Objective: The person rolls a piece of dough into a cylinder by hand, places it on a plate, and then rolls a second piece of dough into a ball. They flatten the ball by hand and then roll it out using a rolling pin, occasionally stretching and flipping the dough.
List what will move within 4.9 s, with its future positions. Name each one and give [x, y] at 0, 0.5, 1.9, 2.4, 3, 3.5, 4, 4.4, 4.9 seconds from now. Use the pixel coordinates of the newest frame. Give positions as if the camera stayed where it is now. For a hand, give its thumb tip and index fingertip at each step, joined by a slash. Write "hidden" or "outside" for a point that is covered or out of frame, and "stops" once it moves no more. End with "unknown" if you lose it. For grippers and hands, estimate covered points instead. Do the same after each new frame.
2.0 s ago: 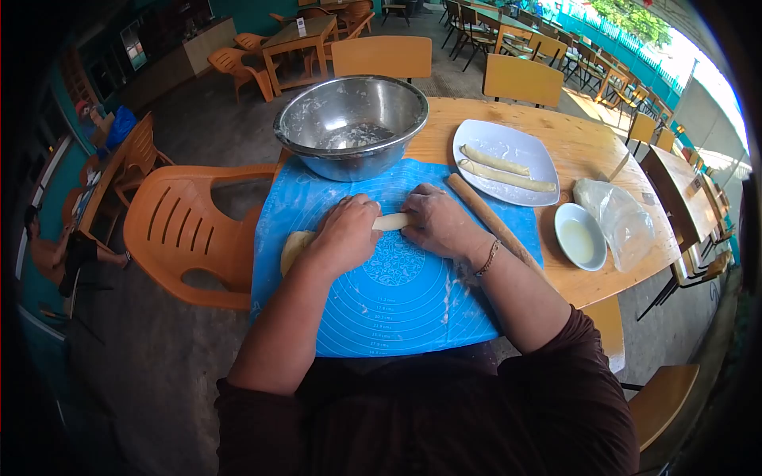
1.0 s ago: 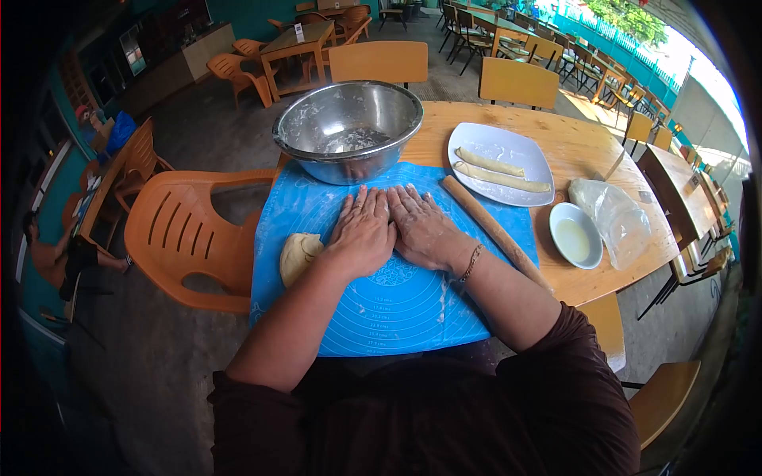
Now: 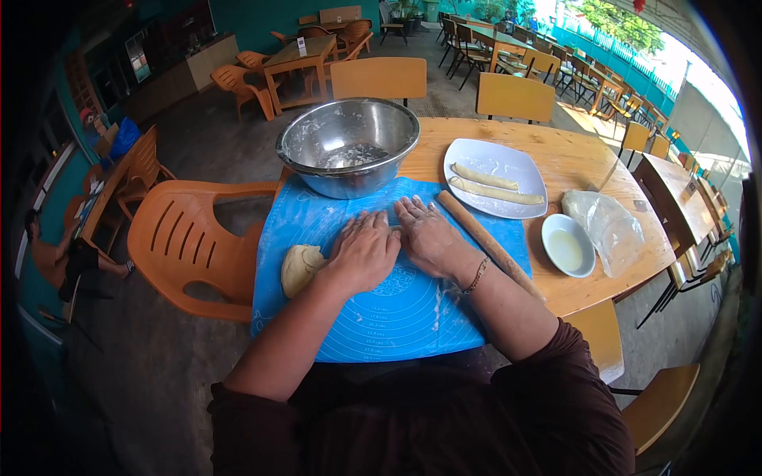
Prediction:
rolled dough cylinder: [396, 228] [391, 257] [406, 281] [413, 290] [415, 282] [411, 281] [398, 276] [402, 288] [398, 308]
left hand: [390, 236]/[369, 218] [403, 291]/[394, 248] [385, 290]/[387, 273] [432, 340]/[411, 285] [428, 333]/[400, 268] [417, 327]/[389, 268] [407, 287]/[382, 252] [426, 335]/[385, 270] [397, 348]/[370, 291]
right hand: [398, 234]/[401, 204] [412, 281]/[406, 242] [440, 269]/[435, 261] [430, 320]/[426, 280] [424, 311]/[428, 266] [426, 305]/[431, 260] [407, 289]/[407, 250] [410, 311]/[413, 266] [432, 328]/[424, 293]

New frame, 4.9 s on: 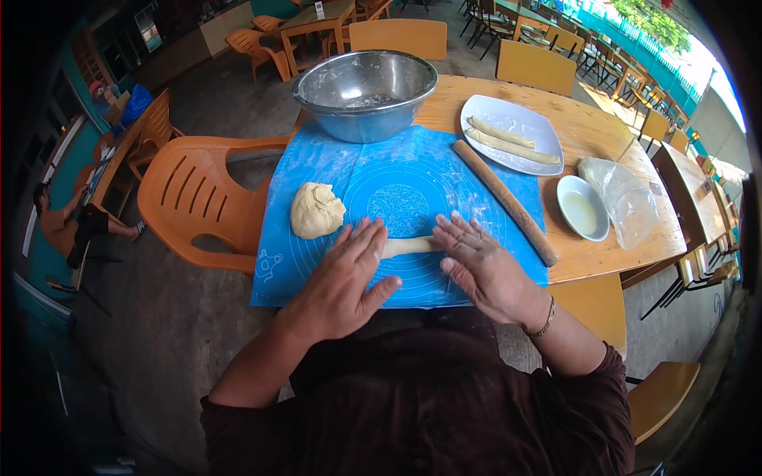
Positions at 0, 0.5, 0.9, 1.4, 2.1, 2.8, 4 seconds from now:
rolled dough cylinder: [408, 246] [425, 268] [422, 202] [422, 197] [397, 228] [418, 234] [424, 207]
left hand: [404, 286]/[380, 227] [415, 294]/[407, 254] [397, 215]/[399, 196] [382, 202]/[359, 171] [375, 200]/[371, 173] [394, 203]/[390, 177] [393, 209]/[395, 192]
right hand: [442, 271]/[436, 234] [450, 280]/[439, 253] [459, 209]/[451, 197] [379, 204]/[387, 170] [412, 247]/[414, 201] [457, 227]/[452, 194] [467, 215]/[456, 199]

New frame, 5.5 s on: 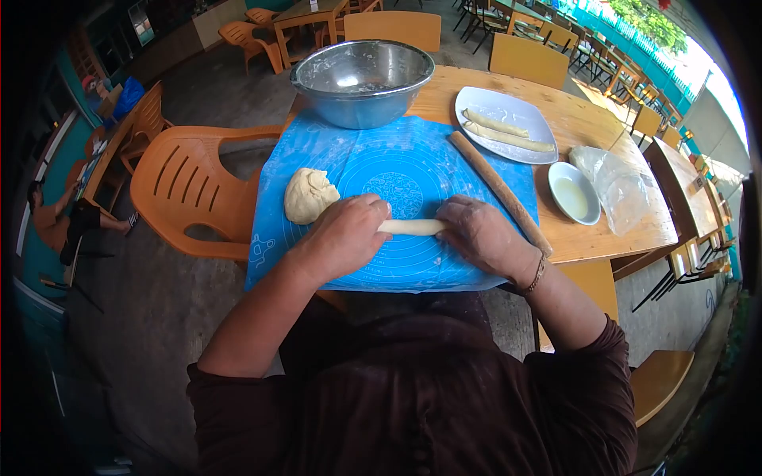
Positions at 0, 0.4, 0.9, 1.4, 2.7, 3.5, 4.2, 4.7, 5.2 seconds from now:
rolled dough cylinder: [412, 226] [411, 177] [410, 207] [417, 221] [406, 187] [413, 238] [407, 185] [416, 221] [424, 241]
left hand: [388, 238]/[387, 219] [399, 161]/[391, 150] [422, 254]/[388, 192] [404, 200]/[396, 171] [413, 145]/[399, 141] [388, 253]/[385, 214] [407, 148]/[394, 150] [424, 255]/[398, 201] [390, 264]/[385, 225]
right hand: [444, 233]/[441, 217] [428, 166]/[424, 145] [418, 243]/[425, 191] [446, 203]/[445, 170] [402, 164]/[408, 139] [458, 247]/[453, 213] [418, 162]/[419, 137] [429, 253]/[434, 201] [473, 249]/[468, 217]

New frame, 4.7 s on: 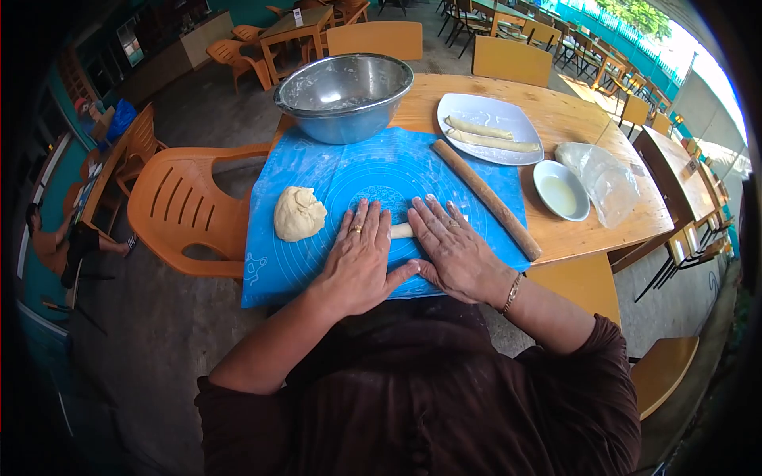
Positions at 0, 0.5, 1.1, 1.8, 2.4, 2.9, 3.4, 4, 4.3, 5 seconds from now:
rolled dough cylinder: [401, 231] [409, 250] [439, 198] [485, 105] [488, 116] stops
lump of dough: [299, 214] [299, 214] [299, 214] [299, 214] [299, 214] [299, 214] [292, 212] [289, 219] [280, 211] [257, 185]
left hand: [411, 263]/[382, 212] [376, 274]/[369, 237] [405, 208]/[406, 190] [462, 103]/[461, 93] [461, 114]/[465, 105] [381, 155]/[389, 130] [314, 223]/[276, 186] [308, 233]/[288, 195] [303, 224]/[292, 196] [278, 163]/[278, 176]
right hand: [416, 261]/[417, 211] [458, 255]/[451, 224] [487, 211]/[483, 197] [512, 118]/[510, 113] [519, 117]/[508, 119] [536, 175]/[529, 155] [326, 224]/[311, 178] [304, 240]/[283, 186] [302, 233]/[287, 181] [274, 205]/[290, 193]

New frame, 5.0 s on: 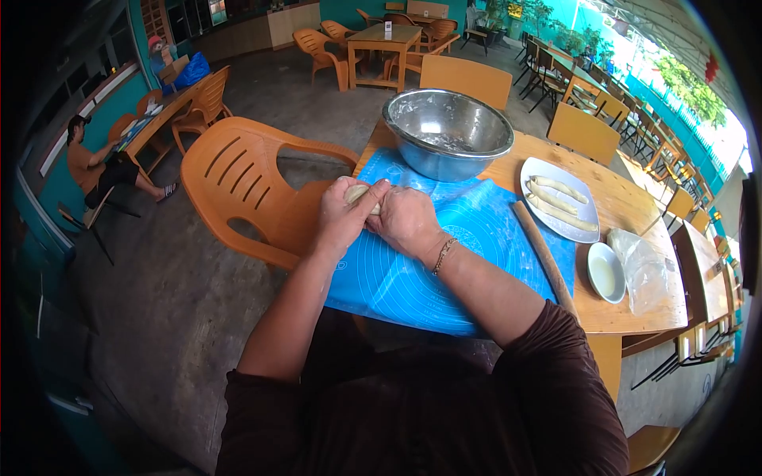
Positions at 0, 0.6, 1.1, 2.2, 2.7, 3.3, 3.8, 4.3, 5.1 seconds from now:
lump of dough: [361, 196] [406, 202] [363, 173] hidden [389, 222] stops
small dough piece: hidden [409, 243] [426, 268] [471, 256] [482, 258] [505, 255] [483, 232] [488, 227] [498, 218]
left hand: [385, 181]/[375, 192] [420, 198]/[408, 184] [368, 159]/[355, 157] [420, 238]/[401, 205] [443, 277]/[439, 237] [447, 267]/[435, 232] [488, 190]/[508, 220] [503, 187]/[518, 172] [477, 183]/[514, 185]
right hand: [363, 218]/[381, 211] [384, 232]/[381, 223] [412, 276]/[427, 274] [471, 255]/[464, 240] [484, 274]/[472, 261] [508, 256]/[500, 237] [568, 192]/[534, 186] [498, 211]/[523, 163] [490, 248]/[530, 187]

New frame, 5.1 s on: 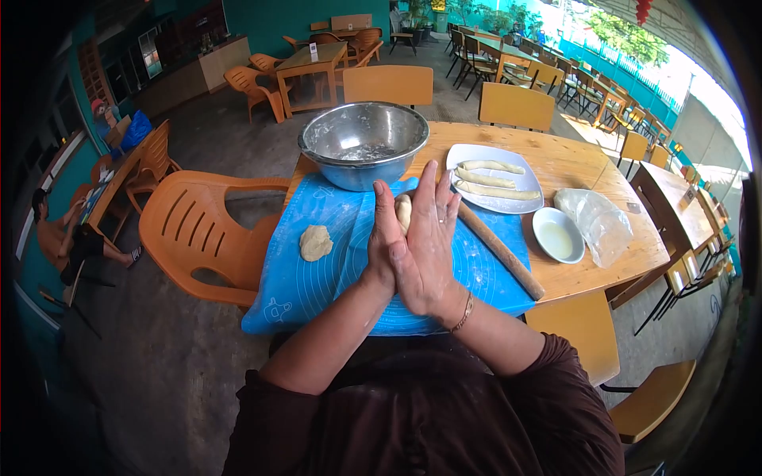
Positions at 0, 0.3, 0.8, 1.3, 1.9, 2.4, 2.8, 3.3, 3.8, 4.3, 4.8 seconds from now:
small dough piece: [404, 214] [401, 256] [398, 259] [411, 239] [410, 248] [403, 241] [409, 240] [406, 246] [403, 251] [400, 256] hidden
left hand: [374, 187]/[423, 177] [365, 190]/[418, 250] [349, 186]/[412, 206] [377, 197]/[398, 195] [368, 210]/[408, 216] [394, 227]/[394, 205] [355, 200]/[386, 184] [374, 216]/[419, 193] [375, 214]/[421, 197] [380, 209]/[411, 225] [377, 221]/[430, 231]
right hand: [388, 247]/[429, 175] [456, 145]/[410, 169] [400, 216]/[409, 175] [426, 269]/[450, 196] [455, 239]/[448, 165] [453, 217]/[432, 186] [408, 250]/[403, 206] [416, 229]/[421, 165] [391, 237]/[405, 179] [417, 248]/[428, 192] [391, 272]/[395, 241]

